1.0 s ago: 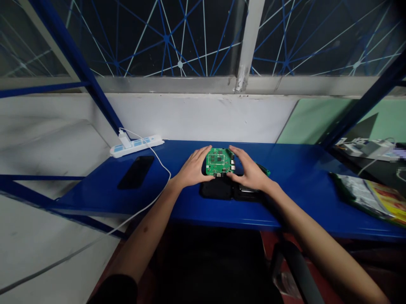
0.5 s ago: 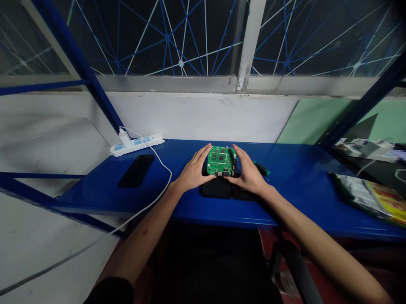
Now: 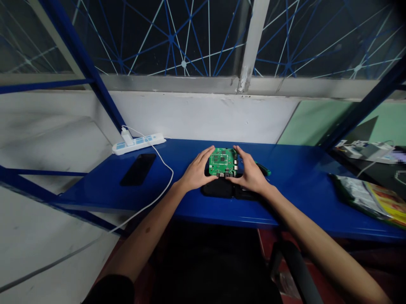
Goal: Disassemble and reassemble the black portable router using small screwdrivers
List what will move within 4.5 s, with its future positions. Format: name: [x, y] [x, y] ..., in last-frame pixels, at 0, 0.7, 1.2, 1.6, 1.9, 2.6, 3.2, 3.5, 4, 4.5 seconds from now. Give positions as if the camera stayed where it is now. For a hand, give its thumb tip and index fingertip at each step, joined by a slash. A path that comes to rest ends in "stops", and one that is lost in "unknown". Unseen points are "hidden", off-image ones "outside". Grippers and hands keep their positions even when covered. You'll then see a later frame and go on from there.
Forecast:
left hand: [217, 176]/[216, 148] [218, 176]/[218, 150] [221, 178]/[219, 146] [224, 175]/[233, 148] [224, 176]/[229, 144] [228, 181]/[217, 141] [220, 180]/[219, 146] [220, 181]/[220, 148] stops

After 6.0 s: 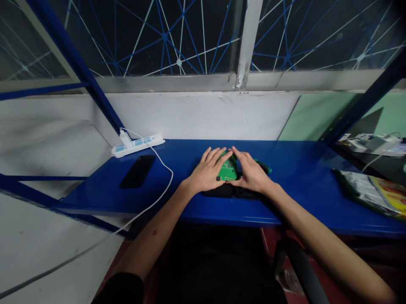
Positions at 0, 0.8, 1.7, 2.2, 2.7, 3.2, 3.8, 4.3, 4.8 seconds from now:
green circuit board: [226, 169] [227, 160] [223, 163] [221, 163] [221, 163] [220, 164] [220, 165] [219, 167] [220, 171]
left hand: [225, 181]/[233, 152] [234, 181]/[221, 139] [220, 180]/[213, 144] [220, 180]/[216, 147] [220, 179]/[217, 148] [221, 181]/[217, 149] [220, 179]/[217, 151] [218, 183]/[217, 151] [215, 196]/[208, 153]
right hand: [229, 181]/[234, 146] [227, 187]/[235, 144] [229, 180]/[236, 145] [230, 180]/[236, 145] [228, 180]/[235, 145] [228, 180]/[235, 145] [235, 174]/[236, 145] [235, 178]/[232, 148] [236, 180]/[234, 148]

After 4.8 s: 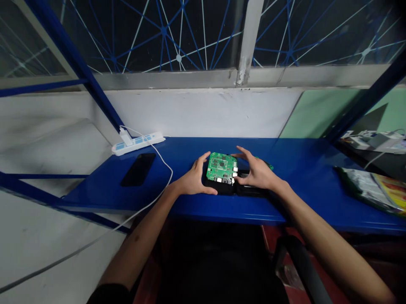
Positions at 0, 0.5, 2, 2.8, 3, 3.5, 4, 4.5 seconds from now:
green circuit board: [221, 168] [220, 173] [219, 180] [220, 189] stops
black router cover with white label and inner metal plate: [249, 189] [249, 189] [249, 189] [253, 183] [253, 185] [246, 178] [223, 162] [224, 168]
left hand: [216, 194]/[209, 150] [216, 198]/[211, 156] [216, 198]/[216, 173] [216, 199]/[217, 172] [216, 199]/[217, 172] [218, 200]/[212, 155] [220, 180]/[211, 140] [220, 184]/[213, 143]
right hand: [237, 177]/[236, 146] [237, 181]/[232, 149] [233, 178]/[226, 160] [260, 201]/[252, 167] [261, 201]/[252, 167] [251, 196]/[252, 156] [227, 180]/[230, 143] [227, 185]/[232, 148]

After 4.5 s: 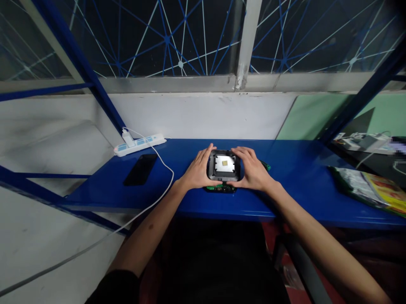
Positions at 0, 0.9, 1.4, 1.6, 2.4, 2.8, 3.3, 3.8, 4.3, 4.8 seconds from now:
left hand: [221, 183]/[214, 144] [220, 182]/[213, 147] [220, 181]/[213, 147] [220, 181]/[213, 147] [227, 178]/[236, 147] [231, 188]/[234, 150] [228, 185]/[223, 147] [222, 182]/[219, 150] stops
right hand: [228, 183]/[232, 148] [229, 184]/[234, 147] [229, 182]/[236, 146] [230, 182]/[237, 145] [228, 182]/[242, 145] [229, 191]/[236, 145] [228, 186]/[238, 145] [228, 183]/[234, 147] stops

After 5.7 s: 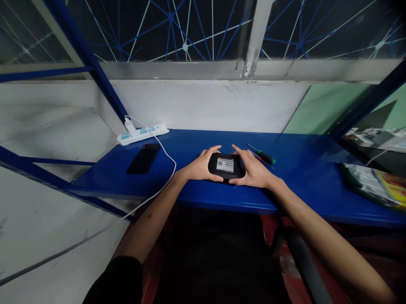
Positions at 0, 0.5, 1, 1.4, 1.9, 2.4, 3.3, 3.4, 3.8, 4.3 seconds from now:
small red screwdriver: [258, 157] [258, 157] [258, 157] [258, 157] [258, 157] [258, 157] [249, 140] [248, 138] [249, 141] [242, 145]
left hand: [221, 181]/[222, 146] [221, 183]/[223, 148] [222, 183]/[222, 150] [221, 178]/[223, 154] [222, 177]/[222, 155] [223, 177]/[221, 157] [224, 183]/[223, 161] stops
right hand: [230, 184]/[232, 145] [230, 186]/[232, 149] [230, 185]/[232, 149] [230, 185]/[230, 152] [230, 183]/[229, 154] [229, 182]/[229, 155] [245, 147]/[243, 144] [247, 142]/[245, 136] [249, 141]/[252, 137] [242, 145]/[245, 143]

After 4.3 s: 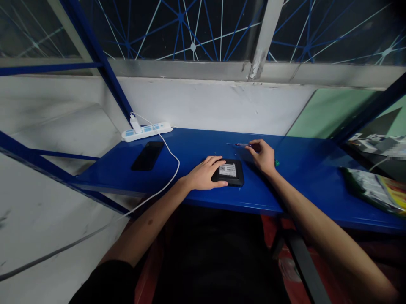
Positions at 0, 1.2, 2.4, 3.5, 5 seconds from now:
small red screwdriver: [246, 146] [253, 148] [254, 146] [251, 150] [245, 160]
right hand: [246, 146]/[249, 144] [263, 137]/[263, 136] [263, 138]/[265, 136] [257, 138]/[258, 139] [248, 144]/[249, 146]

